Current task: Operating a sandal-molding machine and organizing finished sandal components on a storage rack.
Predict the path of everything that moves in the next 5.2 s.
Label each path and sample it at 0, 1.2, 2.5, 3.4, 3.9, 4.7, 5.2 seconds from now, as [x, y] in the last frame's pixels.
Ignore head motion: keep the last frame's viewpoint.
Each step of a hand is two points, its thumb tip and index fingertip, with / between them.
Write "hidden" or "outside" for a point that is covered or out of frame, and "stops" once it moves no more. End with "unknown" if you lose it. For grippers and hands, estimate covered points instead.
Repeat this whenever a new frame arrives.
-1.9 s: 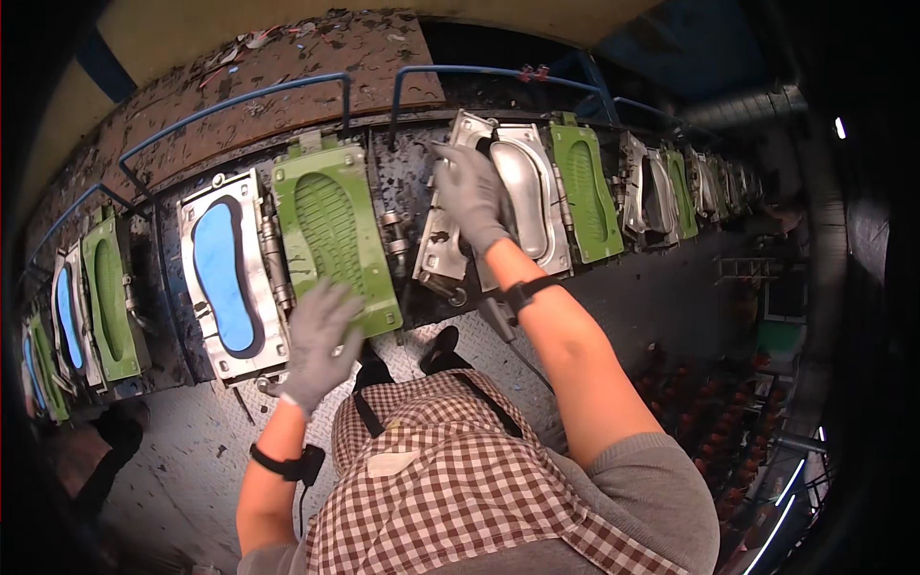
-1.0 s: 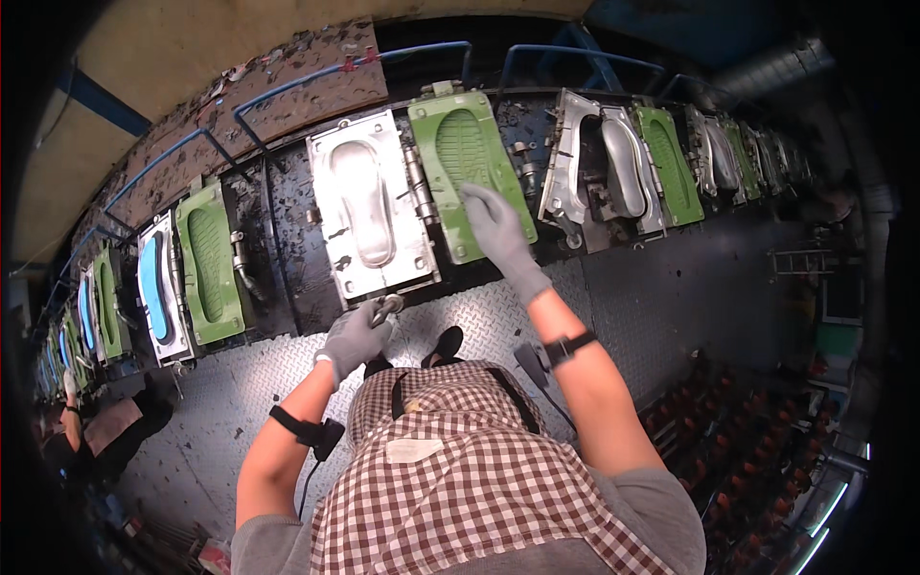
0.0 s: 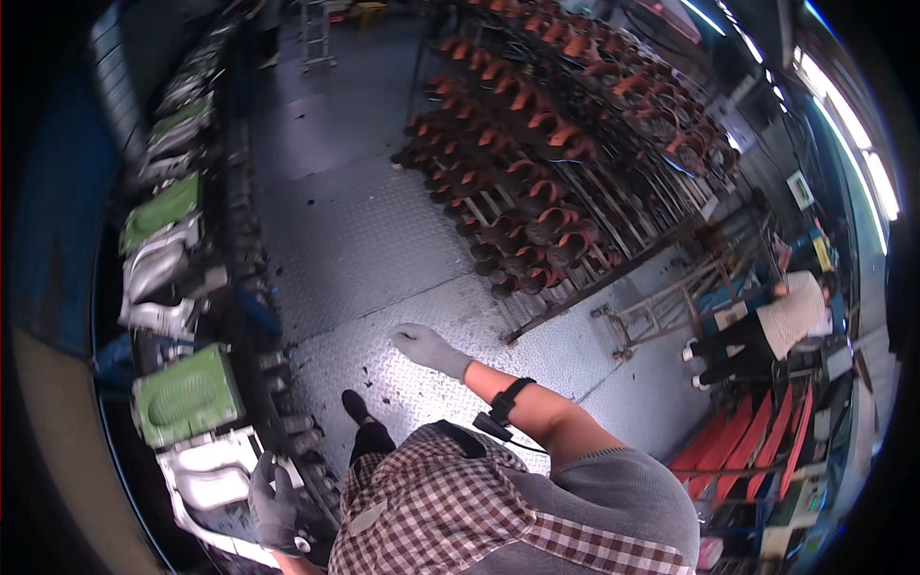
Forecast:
wheeled metal rack of brown sandals with orange-lined straps: [525, 180] [550, 117] [539, 85] [471, 28] stops
left hand: [279, 471]/[269, 457] [476, 44]/[478, 57] [491, 17]/[496, 23] [415, 34]/[419, 37] [341, 32]/[340, 37] [356, 13]/[355, 15] [463, 15]/[467, 19]
right hand: [392, 340]/[387, 336] [685, 220]/[698, 213] [706, 259]/[720, 255] [536, 155]/[555, 156] [376, 111]/[379, 115] [409, 48]/[408, 53] [496, 40]/[503, 48]

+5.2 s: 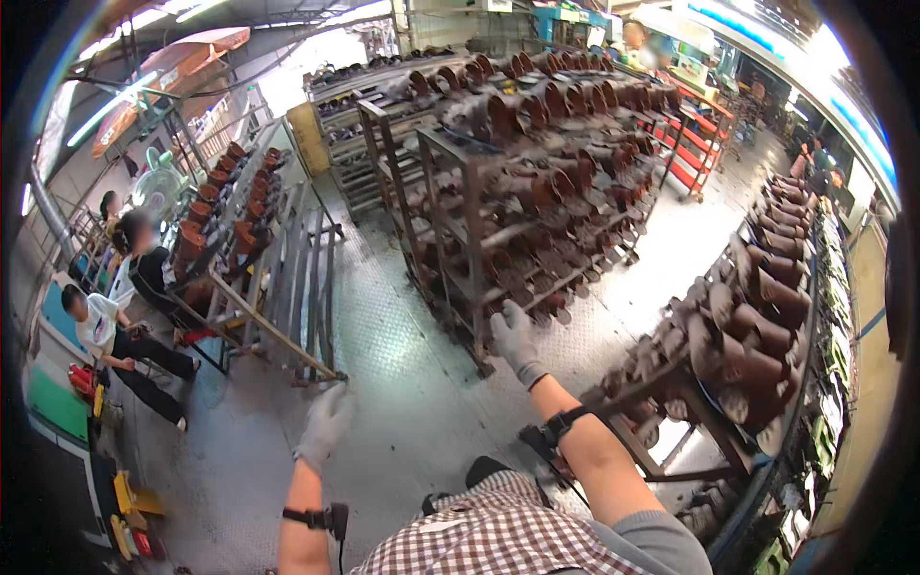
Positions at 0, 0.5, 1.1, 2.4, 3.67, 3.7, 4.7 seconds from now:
wheeled metal rack of brown sandals: [546, 201] [546, 201] [559, 217] [616, 251] [471, 143] [470, 142] [496, 151]
left hand: [350, 405]/[343, 389] [423, 238]/[409, 224] [474, 217]/[471, 213] [510, 268]/[513, 265] [380, 127]/[379, 122] [380, 128]/[379, 124] [391, 160]/[394, 155]
right hand: [493, 314]/[505, 301] [464, 213]/[473, 212] [528, 271]/[539, 281] [554, 330]/[571, 337] [400, 180]/[421, 171] [400, 173]/[423, 162] [401, 188]/[411, 188]

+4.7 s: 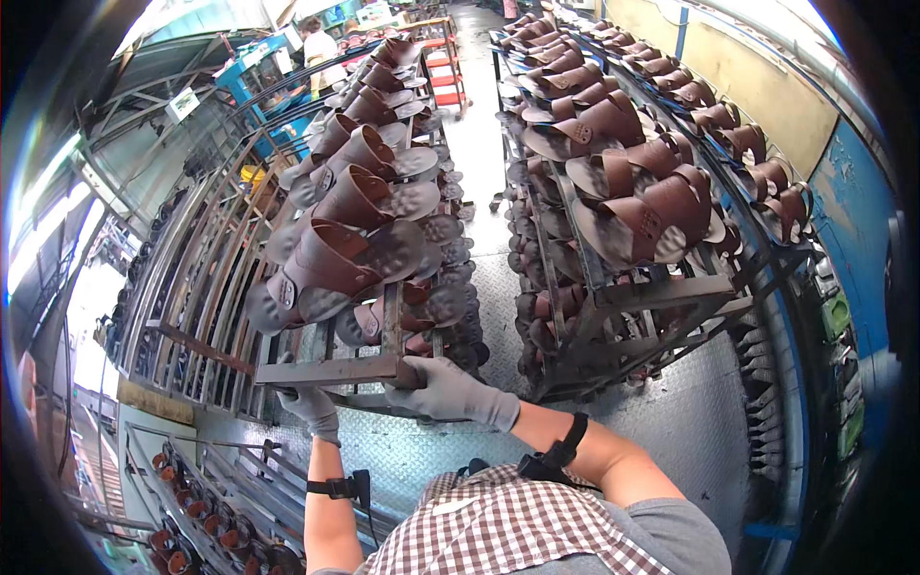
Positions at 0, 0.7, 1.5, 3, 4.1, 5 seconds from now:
wheeled metal rack of brown sandals: [367, 237] [386, 228] [400, 248] [791, 207] stops
left hand: [293, 368]/[283, 358] [326, 337]/[326, 338] [325, 412]/[327, 397] [685, 370]/[678, 364] [771, 334]/[756, 330] [794, 337]/[784, 328]
right hand: [390, 395]/[388, 381] [415, 356]/[423, 343] [437, 466]/[437, 442] [687, 521]/[683, 522] [881, 325]/[880, 321] [878, 321]/[879, 317]

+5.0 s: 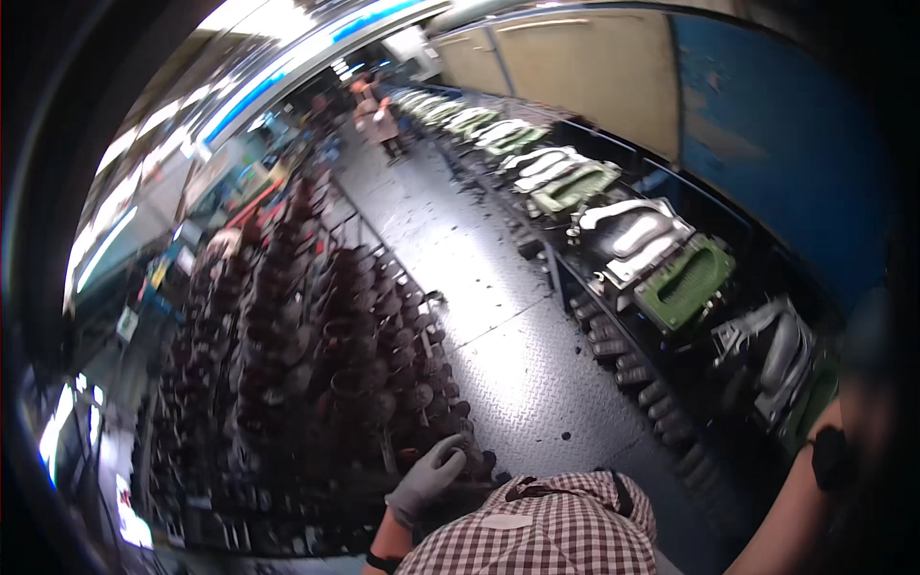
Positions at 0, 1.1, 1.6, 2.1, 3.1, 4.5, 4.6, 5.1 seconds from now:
left hand: [459, 455]/[460, 439] [314, 456]/[308, 448] [321, 459]/[315, 452] [322, 461]/[316, 453] [329, 464]/[322, 455] [350, 470]/[344, 462] unknown
right hand: [767, 269]/[771, 250] [639, 427]/[637, 428] [634, 444]/[634, 450] [635, 456]/[632, 462] [627, 458]/[627, 464] [632, 458]/[631, 464] stops

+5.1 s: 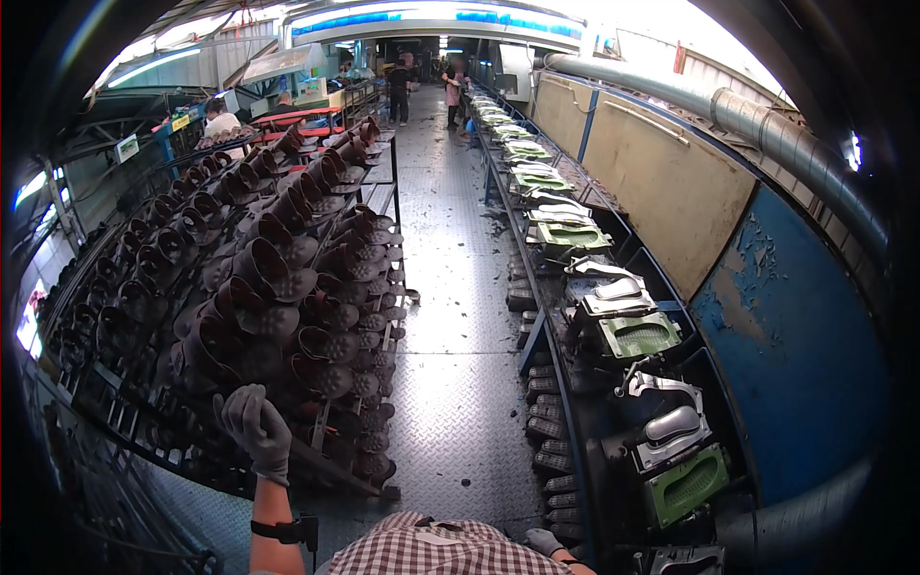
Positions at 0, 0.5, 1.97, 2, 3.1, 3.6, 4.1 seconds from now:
left hand: [259, 402]/[259, 391] [262, 407]/[262, 396] [273, 417]/[272, 407] [273, 417]/[272, 407] [276, 425]/[276, 414] stops

